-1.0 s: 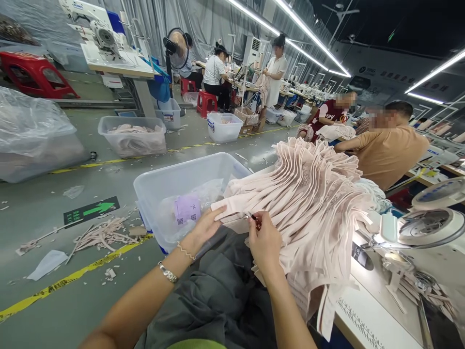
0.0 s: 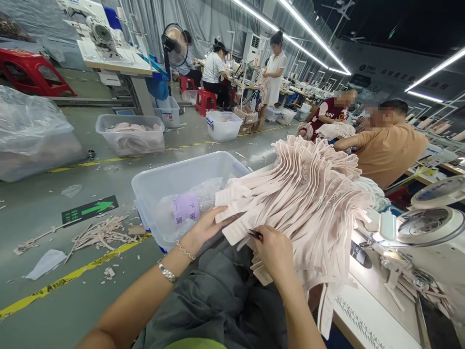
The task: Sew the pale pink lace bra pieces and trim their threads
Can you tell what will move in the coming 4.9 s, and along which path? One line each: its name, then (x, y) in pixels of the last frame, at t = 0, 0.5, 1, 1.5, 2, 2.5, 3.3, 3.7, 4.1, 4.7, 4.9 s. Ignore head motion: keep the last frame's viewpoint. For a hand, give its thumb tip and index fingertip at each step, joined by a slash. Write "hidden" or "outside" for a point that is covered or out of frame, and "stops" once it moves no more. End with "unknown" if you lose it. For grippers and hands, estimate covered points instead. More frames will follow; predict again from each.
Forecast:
red-handled thread snips: (256, 235) (248, 214) (255, 224) (247, 217) (249, 222) (248, 218) (250, 218) (250, 220) (248, 218) (249, 222) (248, 218)
left hand: (231, 208)/(233, 204) (231, 205)/(238, 203) (228, 206)/(236, 198) (237, 221)/(241, 209) (227, 205)/(235, 202) (241, 226)/(241, 210) (242, 229)/(244, 219) (229, 207)/(237, 202) (243, 226)/(245, 211) (232, 212)/(240, 204) (240, 223)/(243, 211)
right hand: (252, 233)/(257, 236) (247, 216)/(249, 218) (253, 221)/(254, 222) (246, 215)/(248, 218) (247, 221)/(249, 222) (247, 216)/(249, 218) stops

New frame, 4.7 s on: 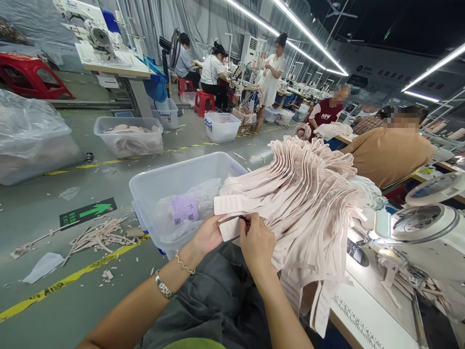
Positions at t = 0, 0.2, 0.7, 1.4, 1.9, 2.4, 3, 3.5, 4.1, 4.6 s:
red-handled thread snips: (246, 222) (245, 218) (247, 225) (245, 228) (245, 223) (252, 238) (247, 223) (252, 229) stops
left hand: (229, 212)/(237, 204) (237, 223)/(240, 211) (228, 210)/(236, 201) (227, 210)/(232, 204) (233, 216)/(237, 212) (231, 211)/(235, 207) (246, 239)/(247, 224) (232, 214)/(239, 206) (234, 219)/(238, 213) (232, 217)/(236, 214)
right hand: (245, 219)/(247, 221) (247, 218)/(247, 220) (246, 223)/(248, 223) (245, 226)/(247, 226) (244, 222)/(247, 223) (245, 232)/(251, 241) (247, 224)/(250, 225) (251, 227)/(252, 227) (252, 226)/(253, 226) (249, 227)/(249, 229)

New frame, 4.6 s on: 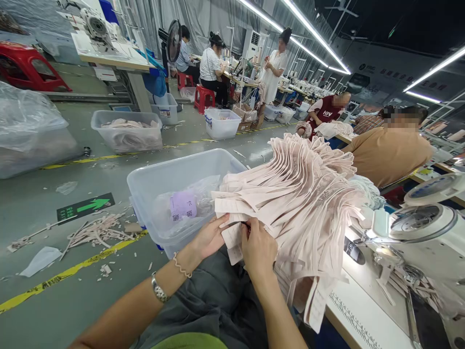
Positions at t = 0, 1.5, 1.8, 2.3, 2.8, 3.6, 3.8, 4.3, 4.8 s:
red-handled thread snips: (247, 226) (250, 232) (248, 227) (250, 233) (249, 228) (248, 226) (251, 228) (251, 233) (254, 235)
left hand: (230, 214)/(234, 211) (229, 210)/(236, 209) (234, 219)/(238, 213) (231, 211)/(237, 208) (245, 248)/(247, 236) (237, 226)/(243, 218) (245, 236)/(245, 227) (236, 215)/(240, 216) (237, 220)/(239, 217)
right hand: (247, 224)/(248, 226) (249, 230)/(251, 229) (248, 225)/(248, 228) (250, 231)/(251, 231) (250, 225)/(249, 228) (249, 225)/(251, 229) (250, 225)/(251, 228) (251, 229)/(251, 232) (252, 233)/(254, 230)

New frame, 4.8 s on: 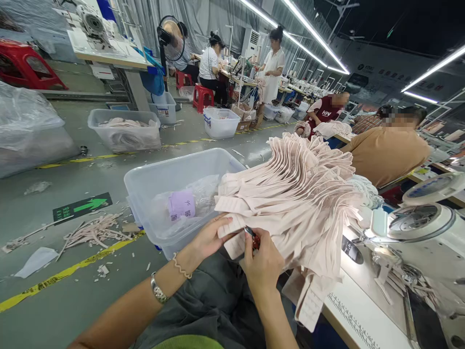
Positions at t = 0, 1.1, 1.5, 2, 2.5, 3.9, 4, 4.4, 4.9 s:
red-handled thread snips: (253, 236) (252, 238) (252, 232) (263, 251) (262, 247) (275, 269) (273, 264) (272, 260) (283, 274)
left hand: (236, 220)/(237, 217) (230, 214)/(239, 211) (240, 234)/(245, 225) (238, 224)/(249, 214) (258, 268)/(259, 242) (248, 236)/(256, 225) (249, 238)/(256, 226) (256, 253)/(261, 241) (263, 253)/(266, 250)
right hand: (250, 233)/(252, 230) (249, 236)/(252, 234) (251, 231)/(253, 232) (261, 247)/(263, 245) (260, 241)/(259, 245) (274, 264)/(275, 261) (272, 260)/(273, 261) (271, 255)/(270, 257) (276, 271)/(281, 271)

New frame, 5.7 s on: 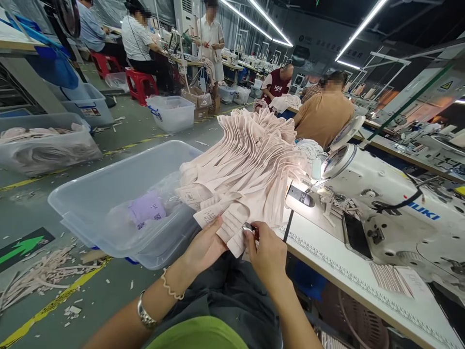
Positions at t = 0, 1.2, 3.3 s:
bundle of pale pink lace bra pieces: (246, 169) (246, 169) (196, 301)
red-handled thread snips: (251, 230) (254, 232) (353, 278)
left hand: (225, 213)/(236, 209) (232, 226)/(233, 210) (221, 323)/(237, 299)

